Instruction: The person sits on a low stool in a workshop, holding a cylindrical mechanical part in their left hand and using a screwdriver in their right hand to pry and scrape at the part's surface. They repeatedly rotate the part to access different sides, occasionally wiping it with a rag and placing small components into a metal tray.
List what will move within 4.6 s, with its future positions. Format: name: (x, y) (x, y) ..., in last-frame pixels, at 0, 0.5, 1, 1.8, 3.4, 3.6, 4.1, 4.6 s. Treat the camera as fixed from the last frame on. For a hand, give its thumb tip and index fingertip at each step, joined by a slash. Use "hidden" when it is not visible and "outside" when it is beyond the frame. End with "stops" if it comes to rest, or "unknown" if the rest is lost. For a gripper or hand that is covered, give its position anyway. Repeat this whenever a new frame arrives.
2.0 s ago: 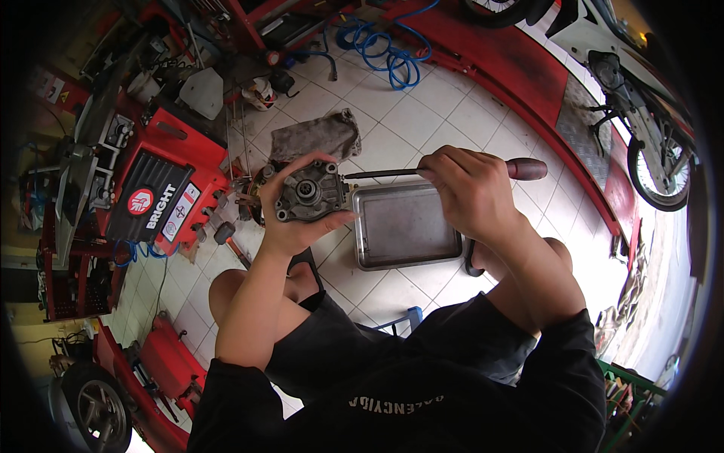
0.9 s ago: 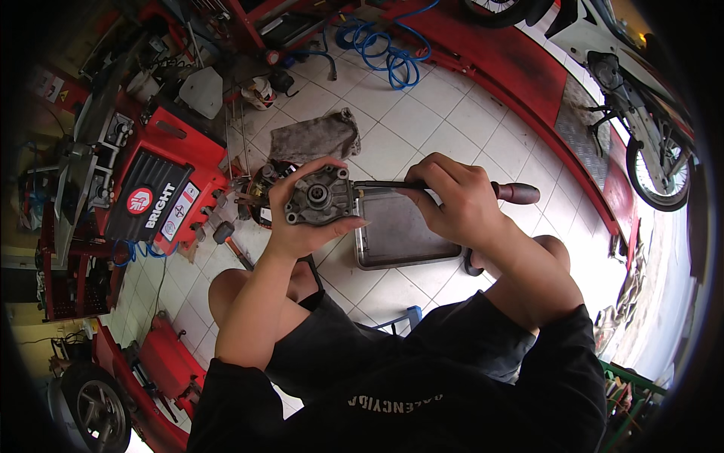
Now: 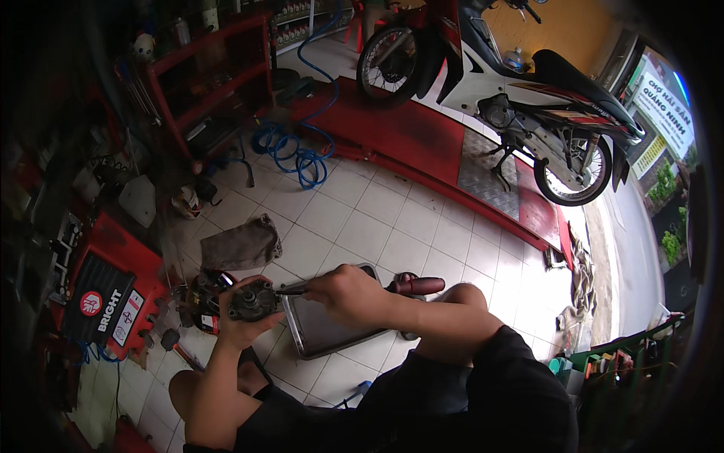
dark cylindrical starter motor: (252, 302) (269, 292) (288, 279) (256, 289) (240, 269) (220, 272) (206, 284) (223, 277)
long screwdriver with dark red handle: (368, 289) (335, 288) (366, 298) (352, 267) (324, 227) (330, 226) (329, 345) (331, 337)
left hand: (282, 318)/(266, 282) (297, 310)/(286, 280) (311, 298)/(301, 273) (287, 305)/(273, 273) (257, 285)/(237, 250) (242, 267)/(231, 247) (184, 251)/(200, 261) (240, 262)/(235, 266)
right hand: (316, 297)/(312, 292) (321, 296)/(324, 302) (365, 314)/(369, 295) (334, 273)/(330, 268) (318, 233)/(317, 235) (323, 235)/(325, 241) (316, 339)/(322, 336) (304, 331)/(309, 327)

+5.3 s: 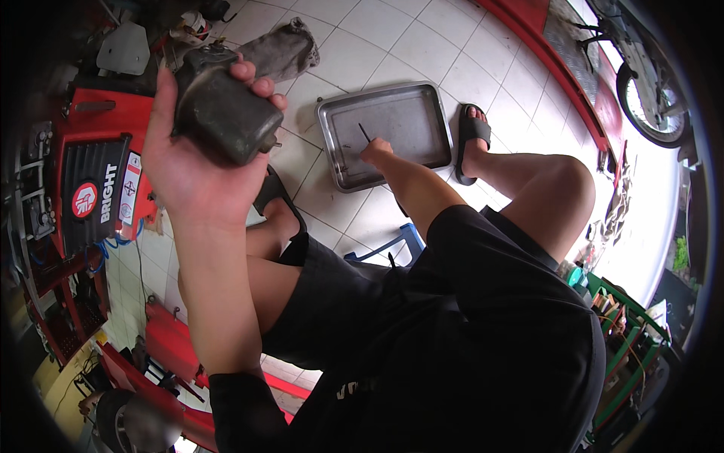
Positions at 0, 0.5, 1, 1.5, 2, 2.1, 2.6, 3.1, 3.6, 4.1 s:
dark cylindrical starter motor: (224, 110) (262, 95) (264, 97) (253, 73) (306, 91) (324, 94) (339, 82) (332, 82) (329, 85) (333, 92)
long screwdriver with dark red handle: (376, 153) (350, 149) (365, 138) (382, 125) (415, 56) (415, 69) (414, 45) (421, 51) (416, 57) (404, 62)
left hand: (159, 77)/(226, 58) (211, 60)/(272, 58) (191, 64)/(280, 46) (184, 60)/(256, 31) (244, 57)/(294, 52) (266, 52)/(318, 49) (288, 44)/(331, 37) (274, 43)/(321, 33) (268, 51)/(316, 35) (271, 61)/(329, 44)
right hand: (364, 153)/(370, 151) (348, 150)/(352, 147) (340, 150)/(342, 148) (361, 105)/(370, 104) (341, 72)/(348, 62) (342, 77)/(351, 65) (349, 61)/(352, 48) (348, 62)/(352, 47) (340, 61)/(350, 49) (334, 64)/(349, 52)

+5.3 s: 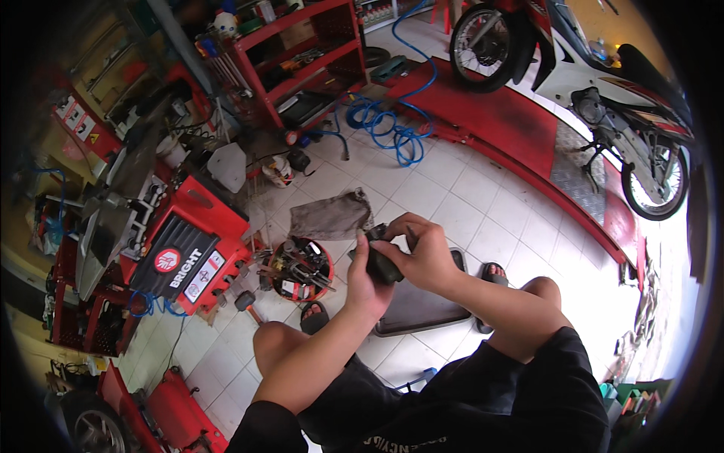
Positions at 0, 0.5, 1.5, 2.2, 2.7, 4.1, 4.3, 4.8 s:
dark cylindrical starter motor: (382, 258) (379, 260) (379, 258) (380, 260) (383, 259) (389, 256) (383, 254) (364, 248)
long screwdriver with dark red handle: hidden hidden hidden hidden hidden (417, 230) (405, 231) (432, 230)
left hand: (357, 236)/(383, 232) (353, 239)/(379, 232) (357, 238)/(380, 233) (358, 238)/(383, 233) (359, 238)/(384, 235) (362, 238)/(383, 235) (359, 233)/(383, 227) (332, 229)/(360, 226)
right hand: (381, 247)/(392, 238) (379, 244)/(388, 240) (383, 245)/(391, 237) (384, 246)/(393, 240) (383, 245)/(392, 238) (385, 241)/(390, 235) (382, 241)/(389, 234) (401, 213)/(403, 198)

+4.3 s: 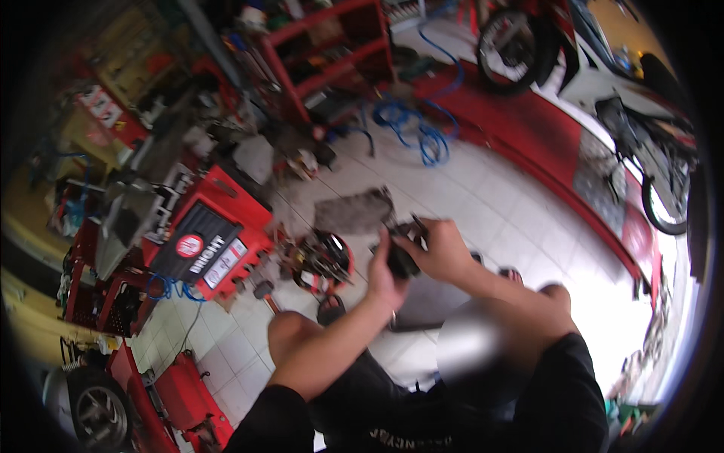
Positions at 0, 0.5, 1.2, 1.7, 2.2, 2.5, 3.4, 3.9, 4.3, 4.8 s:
dark cylindrical starter motor: (403, 251) (385, 244) (342, 222) (336, 222) (337, 222) (336, 223) (334, 223) (335, 222) (338, 223) (349, 224)
long screwdriver with dark red handle: (425, 230) (451, 231) (422, 226) (408, 251) (410, 252) (409, 254) (406, 254) (407, 257) (402, 261) (408, 264)
left hand: (381, 230)/(404, 225) (355, 224)/(383, 223) (308, 208)/(337, 206) (303, 209)/(331, 206) (304, 209)/(333, 206) (303, 210)/(333, 206) (303, 211)/(330, 207) (304, 210)/(328, 207) (306, 210)/(334, 206) (319, 208)/(344, 204)
right hand: (403, 239)/(410, 232) (422, 213)/(425, 198) (413, 226)/(415, 241) (412, 259)/(416, 250) (414, 260)/(419, 250) (411, 263)/(417, 252) (409, 262)/(416, 250) (407, 266)/(419, 264) (403, 268)/(409, 272) (401, 266)/(405, 270)

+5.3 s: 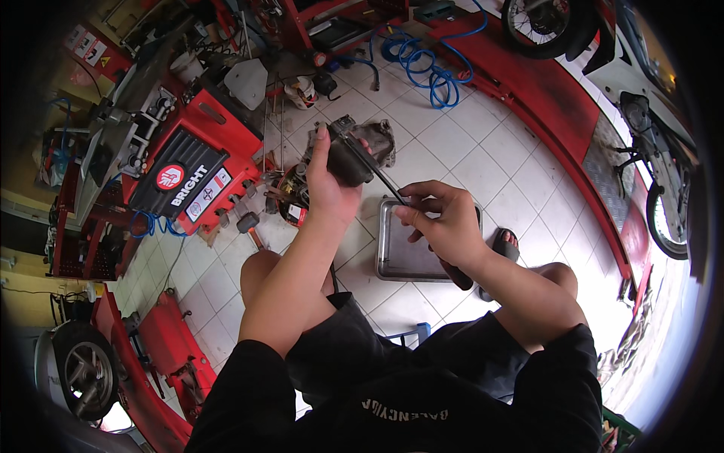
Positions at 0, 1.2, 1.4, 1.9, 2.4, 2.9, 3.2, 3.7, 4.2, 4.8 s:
dark cylindrical starter motor: (347, 154) (363, 164) (364, 165) (370, 167) stops
long screwdriver with dark red handle: (412, 213) (414, 212) (418, 213) (419, 213) (419, 215) (424, 222) (422, 226) (424, 226) stops
left hand: (317, 130)/(347, 132) (335, 134)/(363, 139) (336, 135)/(365, 140) (343, 137)/(370, 142) (340, 136)/(367, 141) (347, 136)/(371, 141) stops

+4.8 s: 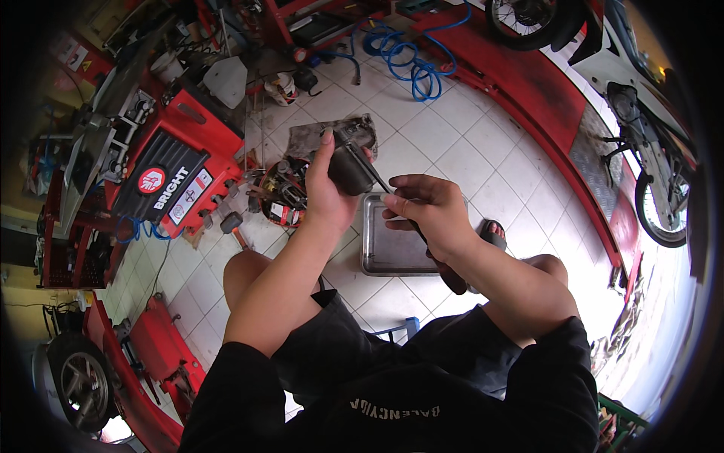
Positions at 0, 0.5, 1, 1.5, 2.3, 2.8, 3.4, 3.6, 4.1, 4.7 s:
dark cylindrical starter motor: (350, 165) (352, 165) (350, 171) (333, 168) (329, 160) (288, 150) (283, 145) (282, 147) (279, 147) (258, 146)
long screwdriver with dark red handle: (408, 217) (401, 223) (403, 235) (398, 258) (387, 227) (381, 198) (366, 206) (364, 206) (364, 206) (457, 130)
left hand: (322, 134)/(351, 138) (324, 134)/(353, 140) (324, 140)/(357, 143) (310, 145)/(346, 147) (327, 136)/(333, 135) (267, 122)/(279, 117) (244, 133)/(281, 127) (245, 134)/(282, 130) (243, 135)/(279, 130) (227, 137)/(258, 130)
right hand: (390, 198)/(391, 188) (384, 201)/(385, 197) (384, 205)/(374, 209) (360, 205)/(359, 209) (360, 220)/(367, 198) (395, 230)/(397, 189) (390, 242)/(389, 202) (389, 241)/(389, 204) (390, 237)/(389, 204) (452, 164)/(442, 127)

